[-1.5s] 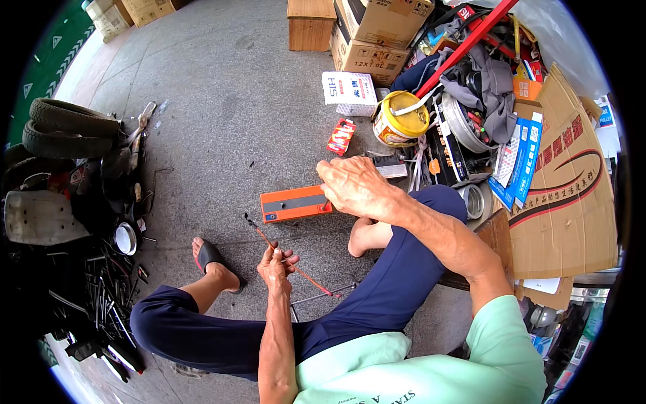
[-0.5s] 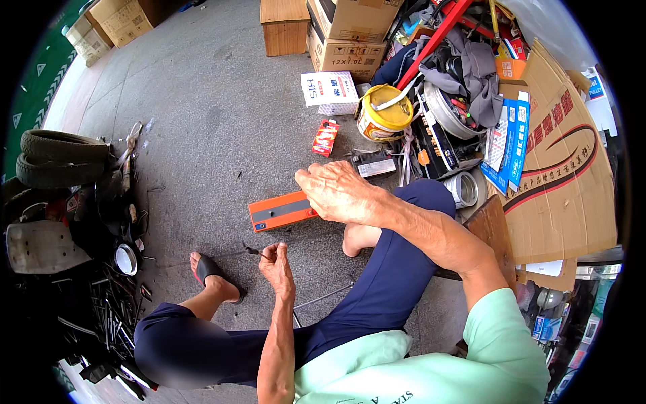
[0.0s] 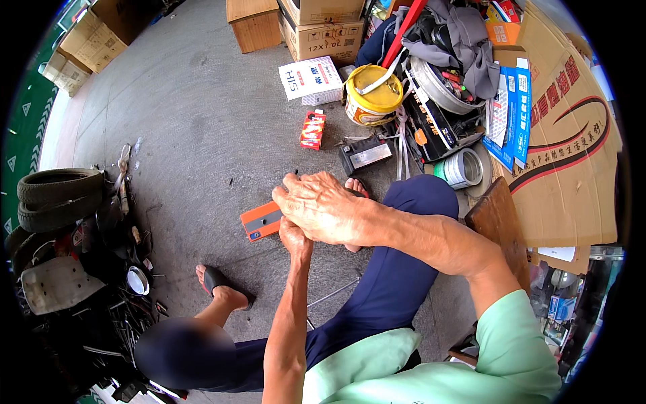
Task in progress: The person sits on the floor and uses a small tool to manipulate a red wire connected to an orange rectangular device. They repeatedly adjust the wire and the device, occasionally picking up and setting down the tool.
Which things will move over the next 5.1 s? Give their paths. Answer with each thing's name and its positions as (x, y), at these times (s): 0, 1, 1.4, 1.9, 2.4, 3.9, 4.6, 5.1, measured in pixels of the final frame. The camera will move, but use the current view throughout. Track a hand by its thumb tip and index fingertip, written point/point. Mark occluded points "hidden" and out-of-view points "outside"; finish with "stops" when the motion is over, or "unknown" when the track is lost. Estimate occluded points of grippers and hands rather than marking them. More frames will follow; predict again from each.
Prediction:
red wire with ring terminals: hidden hidden hidden hidden hidden hidden (277, 279) (261, 277)
red-handled screwdriver: hidden hidden hidden hidden hidden hidden (279, 194) (273, 244)
left hand: (300, 209)/(296, 205) (313, 208)/(303, 206) (313, 205)/(304, 208) (311, 206)/(304, 206) (315, 207)/(308, 202) (303, 221)/(289, 215) (269, 254)/(267, 242) (257, 253)/(257, 236)
right hand: (294, 213)/(291, 198) (299, 224)/(299, 204) (301, 223)/(302, 205) (306, 215)/(311, 202) (301, 214)/(301, 200) (286, 213)/(285, 197) (272, 200)/(287, 186) (270, 250)/(258, 241)

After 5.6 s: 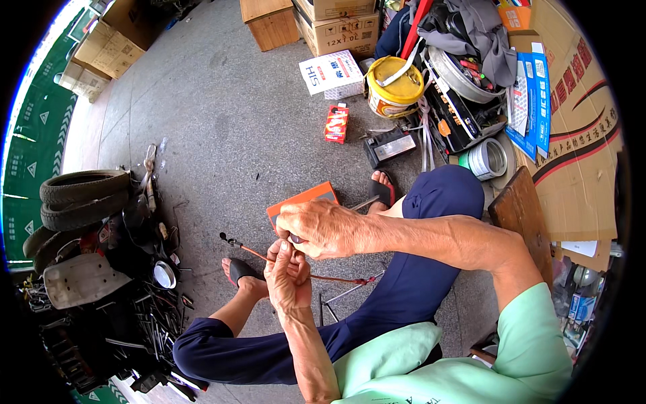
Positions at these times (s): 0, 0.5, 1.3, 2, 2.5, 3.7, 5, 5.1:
red wire with ring terminals: (296, 272) (293, 274) (273, 283) (242, 267) (243, 263) (271, 225) (296, 231) (297, 231)
red-handled screwdriver: (296, 237) (299, 236) (303, 230) (314, 241) (316, 230) (316, 215) hidden hidden
left hand: (284, 246)/(285, 236) (287, 253)/(283, 237) (210, 272)/(218, 258) (213, 267)/(213, 253) (264, 252)/(268, 240) (276, 231)/(279, 216) (303, 235)/(300, 226) (304, 236)/(300, 227)
right hand: (297, 241)/(290, 234) (295, 245)/(290, 240) (300, 242)/(297, 237) (309, 263)/(308, 255) (303, 262)/(305, 254) (293, 246)/(291, 241) (300, 225)/(301, 214) (300, 224)/(300, 211)

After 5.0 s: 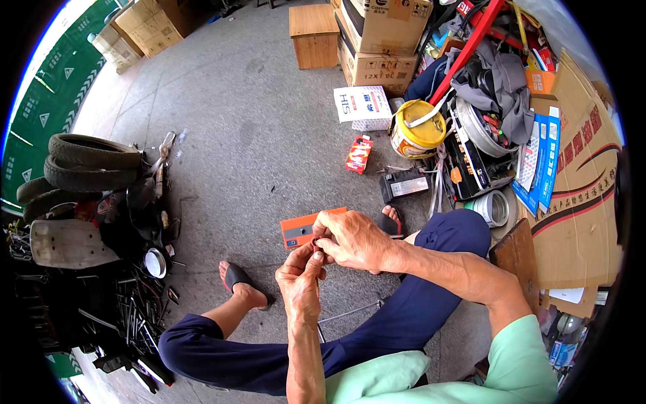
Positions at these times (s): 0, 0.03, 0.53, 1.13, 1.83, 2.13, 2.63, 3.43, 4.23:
red wire with ring terminals: (315, 247) (316, 248) (318, 246) (320, 253) (322, 254) (318, 251) (329, 245) (343, 237) (350, 237)
red-handled screwdriver: hidden hidden hidden (368, 206) (367, 208) (364, 208) (345, 242) hidden (365, 221)
left hand: (321, 252)/(318, 244) (321, 253)/(318, 244) (323, 255)/(321, 246) (323, 260)/(323, 253) (325, 258)/(324, 252) (320, 255)/(319, 252) (319, 257)/(320, 254) (344, 244)/(343, 236) (352, 242)/(349, 235)
right hand: (320, 242)/(323, 232) (320, 241)/(322, 230) (325, 238)/(320, 220) (348, 165)/(336, 160) (346, 170)/(335, 170) (346, 171)/(335, 175) (313, 240)/(313, 227) (350, 239)/(358, 225) (370, 225)/(375, 216)

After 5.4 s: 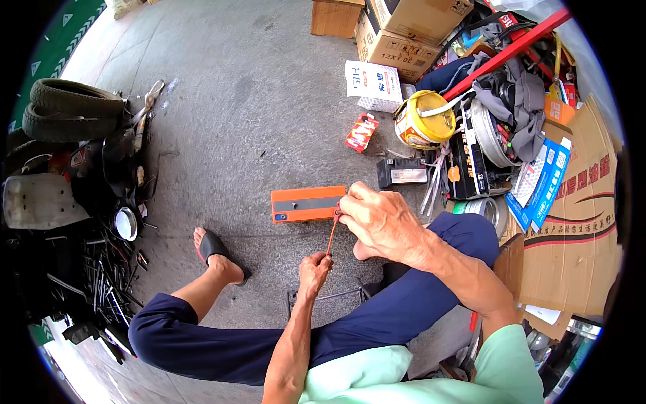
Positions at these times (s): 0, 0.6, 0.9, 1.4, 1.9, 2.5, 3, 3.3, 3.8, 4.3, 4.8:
red wire with ring terminals: (330, 245) (326, 257) (322, 255) (326, 251) (328, 245) (328, 245) (328, 231) (327, 237) (327, 243) stops
left hand: (330, 257)/(332, 257) (329, 266)/(328, 265) (323, 265)/(324, 264) (329, 266)/(323, 262) (484, 380)/(490, 360) (366, 273)/(369, 276) (336, 259)/(331, 243) (328, 261)/(330, 250) (323, 260)/(323, 254) stops
right hand: (353, 221)/(356, 213) (361, 207)/(365, 194) (358, 212)/(361, 195) (350, 213)/(362, 200) (348, 218)/(364, 208) (359, 215)/(364, 196) (350, 213)/(363, 197) (357, 209)/(363, 197) (360, 218)/(363, 199) (357, 211)/(363, 196) (356, 208)/(363, 192)

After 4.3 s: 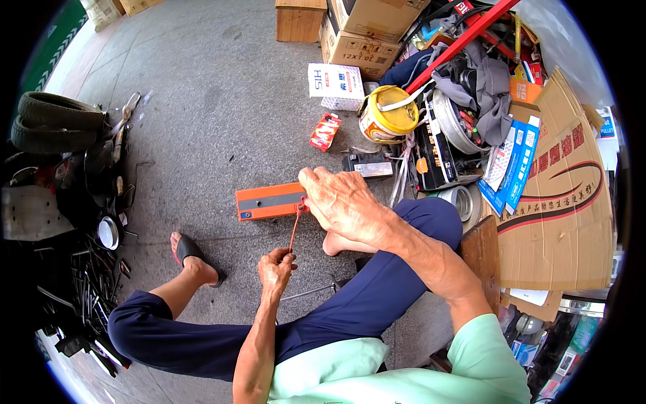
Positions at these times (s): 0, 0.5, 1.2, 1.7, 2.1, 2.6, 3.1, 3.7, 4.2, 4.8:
right hand: (309, 200)/(314, 185) (307, 196)/(312, 181) (309, 202)/(314, 187) (304, 200)/(315, 187) (301, 200)/(316, 187) (306, 197)/(318, 189) (317, 202)/(316, 184) (316, 220)/(313, 194) (302, 210)/(313, 193) (310, 200)/(315, 186)

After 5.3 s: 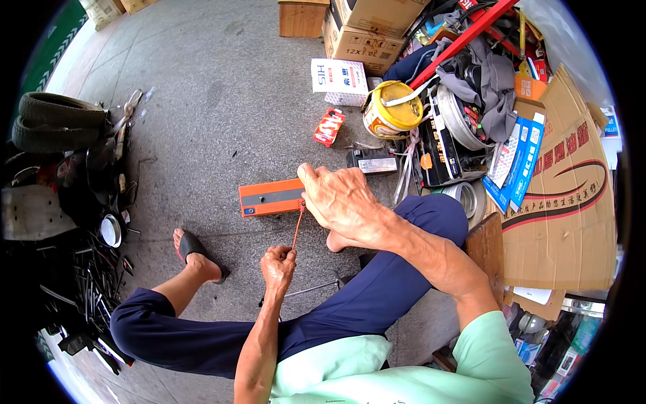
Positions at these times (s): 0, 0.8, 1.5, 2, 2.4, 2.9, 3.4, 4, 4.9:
red wire with ring terminals: (294, 242) (294, 248) (294, 244) (292, 259) (294, 261) (299, 249) (301, 246) (304, 237) (303, 239)
left hand: (292, 251)/(291, 251) (294, 252)/(292, 257) (295, 250)/(291, 269) (285, 281)/(290, 273) (285, 287)/(286, 278) (291, 275)/(292, 265) (293, 264)/(299, 258) (296, 249)/(305, 248) (318, 254)/(314, 258)
right hand: (308, 199)/(315, 181) (304, 205)/(309, 182) (307, 205)/(309, 190) (310, 222)/(310, 209) (306, 217)/(308, 209) (316, 220)/(315, 210) (312, 223)/(311, 212) (315, 216)/(313, 199) (320, 221)/(330, 198)

